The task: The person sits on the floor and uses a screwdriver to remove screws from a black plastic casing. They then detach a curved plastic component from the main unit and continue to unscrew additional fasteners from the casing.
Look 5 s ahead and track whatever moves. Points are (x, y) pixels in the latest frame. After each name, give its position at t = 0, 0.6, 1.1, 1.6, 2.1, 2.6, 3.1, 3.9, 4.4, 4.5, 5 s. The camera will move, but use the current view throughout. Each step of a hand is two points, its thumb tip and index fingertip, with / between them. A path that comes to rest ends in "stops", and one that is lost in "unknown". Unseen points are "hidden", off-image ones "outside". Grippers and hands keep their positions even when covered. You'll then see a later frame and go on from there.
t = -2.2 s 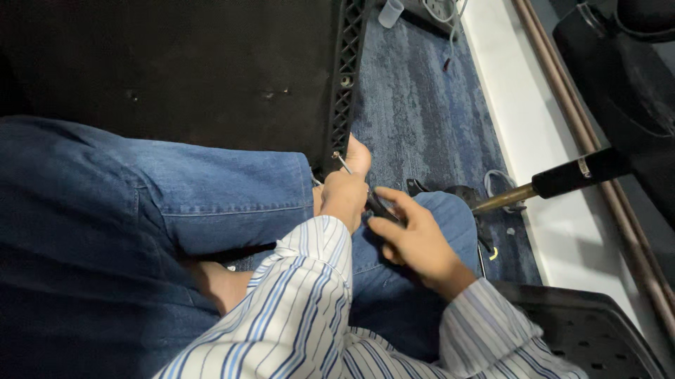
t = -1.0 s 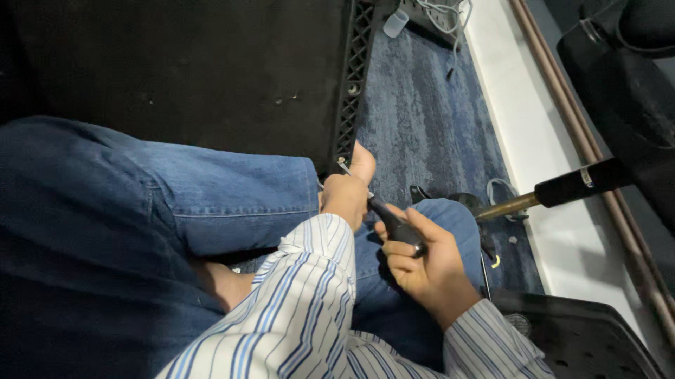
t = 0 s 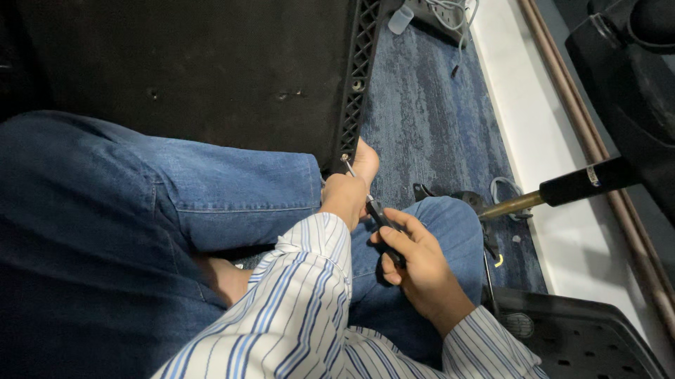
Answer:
black-handled screwdriver: (373, 207) (379, 206) (379, 202) (383, 193) (379, 197) (375, 202) stops
left hand: (361, 164)/(366, 175) (360, 166)/(365, 179) (360, 163)/(365, 177) (363, 162)/(368, 178) (357, 166)/(366, 185) (357, 177)/(363, 186) (361, 172)/(364, 181) (358, 171)/(360, 181) (358, 169)/(350, 179) (358, 171)/(357, 183) (356, 149)/(351, 181)
right hand: (388, 230)/(382, 214) (404, 220)/(385, 210) (401, 218)/(386, 207) (392, 215)/(384, 190) (389, 222)/(386, 194) (386, 224)/(383, 198) (381, 221)/(380, 199) (394, 213)/(385, 199) (387, 215)/(373, 202) (380, 224)/(378, 202) (373, 222)/(372, 198)

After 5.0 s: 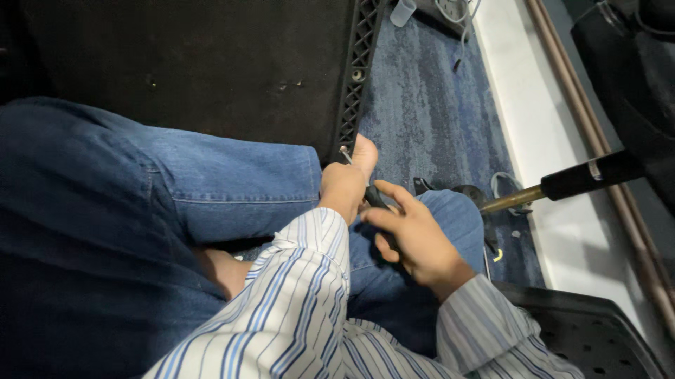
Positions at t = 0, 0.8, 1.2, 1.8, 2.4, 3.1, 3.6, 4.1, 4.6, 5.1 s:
black-handled screwdriver: (372, 195) (374, 196) (374, 192) (373, 200) (371, 199) (374, 191) (373, 194) (370, 198) (366, 206) (327, 213)
left hand: (356, 141)/(350, 174) (357, 149)/(360, 172) (357, 151)/(360, 172) (358, 152)/(359, 171) (358, 155)/(359, 171) (361, 156)/(361, 170) (362, 161)/(361, 172) unknown
right hand: (372, 215)/(372, 190) (375, 221)/(378, 197) (387, 208)/(383, 191) (373, 226)/(378, 200) (381, 200)/(364, 205) (393, 202)/(383, 190) (395, 191)/(375, 194) (385, 206)/(375, 192) (381, 201)/(369, 200) (344, 152)/(349, 153)

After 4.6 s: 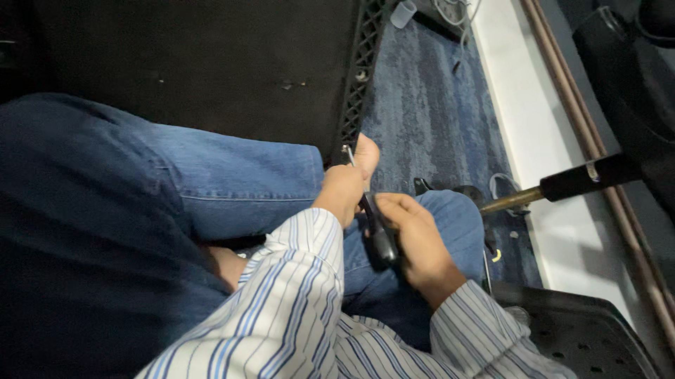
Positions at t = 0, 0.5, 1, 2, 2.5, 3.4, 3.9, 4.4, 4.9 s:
black-handled screwdriver: (368, 205) (328, 212) (329, 214) (328, 212) (325, 211) (361, 181) (363, 213) (362, 224) (335, 213)
small metal screw: (346, 148) (345, 147) (346, 149) (347, 148) (347, 148) (349, 163) hidden hidden hidden
right hand: (383, 200)/(371, 199) (346, 152)/(351, 153) (349, 147)/(350, 150) (348, 148)/(349, 153) (351, 149)/(354, 153) (359, 188)/(370, 159) (363, 196)/(358, 195) (354, 198)/(343, 205) (336, 201)/(328, 206)

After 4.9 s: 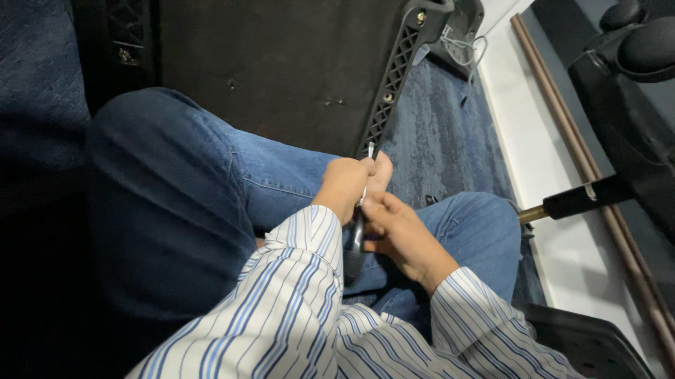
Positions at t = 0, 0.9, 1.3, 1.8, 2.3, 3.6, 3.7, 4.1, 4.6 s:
black-handled screwdriver: (360, 213) (340, 166) (376, 119) (401, 92) (401, 96) (400, 103) (400, 102) hidden hidden
curved black plastic armrest: (393, 82) (431, 73) (428, 77) (442, 68) (452, 61) (438, 60) (440, 57) (445, 53) (450, 48)
small metal screw: (421, 17) (421, 17) (421, 17) hidden hidden (451, 61) (454, 59) (452, 62) (450, 66)
left hand: (370, 163)/(369, 176) (333, 111)/(332, 130) (418, 66)/(409, 60) (451, 57)/(439, 58) (456, 69)/(453, 62) (442, 61)/(431, 59) (442, 62)/(431, 61) (444, 60)/(434, 59) (441, 64)/(428, 56)
right hand: (364, 198)/(356, 204) (386, 106)/(406, 94) (379, 122)/(400, 99) (463, 74)/(457, 87) (462, 69)/(430, 77) (465, 54)/(448, 50) (468, 53)/(450, 49) (461, 51)/(448, 45) (457, 54)/(444, 73)

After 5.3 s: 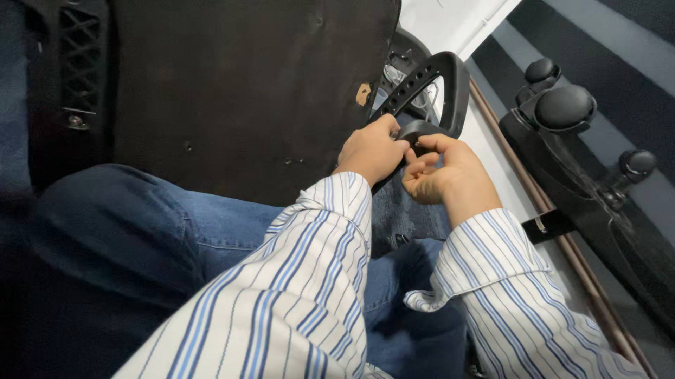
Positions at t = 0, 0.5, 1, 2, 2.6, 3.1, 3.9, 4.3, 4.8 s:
black-handled screwdriver: hidden hidden hidden hidden hidden hidden (335, 238) (347, 253) hidden
curved black plastic armrest: (411, 128) (410, 128) (409, 125) (390, 111) (365, 110) (364, 124) (373, 127) (432, 139) (460, 193)
small metal screw: (418, 144) (416, 144) (416, 141) (395, 169) (385, 176) hidden hidden hidden hidden
left hand: (406, 144)/(396, 132) (404, 145)/(394, 136) (401, 145)/(391, 131) (386, 120)/(374, 107) (361, 102)/(347, 86) (397, 187)/(393, 185) (353, 170)/(359, 171) (367, 177)/(371, 181) (369, 196)/(375, 189)
right hand: (423, 140)/(421, 150) (419, 139)/(415, 146) (424, 144)/(418, 158) (402, 172)/(401, 171) (395, 178)/(386, 176) (389, 184)/(369, 178) (360, 172)/(358, 185) (389, 169)/(390, 175) (476, 186)/(475, 201)

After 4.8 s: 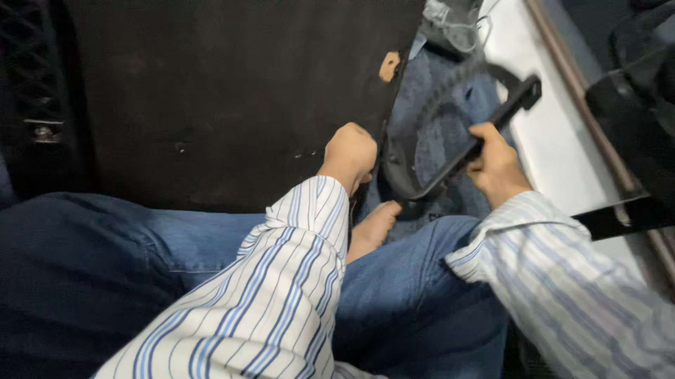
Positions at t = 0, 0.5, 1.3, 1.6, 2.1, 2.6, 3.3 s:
black-handled screwdriver: hidden hidden hidden hidden (318, 116) (360, 109) (357, 132)
curved black plastic armrest: (459, 137) (422, 144) stops
black chair seat: (237, 89) (237, 89) (237, 89) (237, 89) (237, 89) (243, 69) (314, 67)
left hand: (363, 144)/(370, 138) (371, 145)/(378, 139) (318, 127)/(326, 129) (301, 112)/(312, 111) (301, 39)/(293, 47) (124, 74)/(91, 87) (224, 146)/(192, 123)
right hand: (476, 129)/(476, 144) (456, 165)/(452, 152) (406, 211)/(395, 203) (402, 184)/(389, 183) (311, 144)/(310, 137) (345, 107)/(349, 108) (351, 128)/(342, 134)

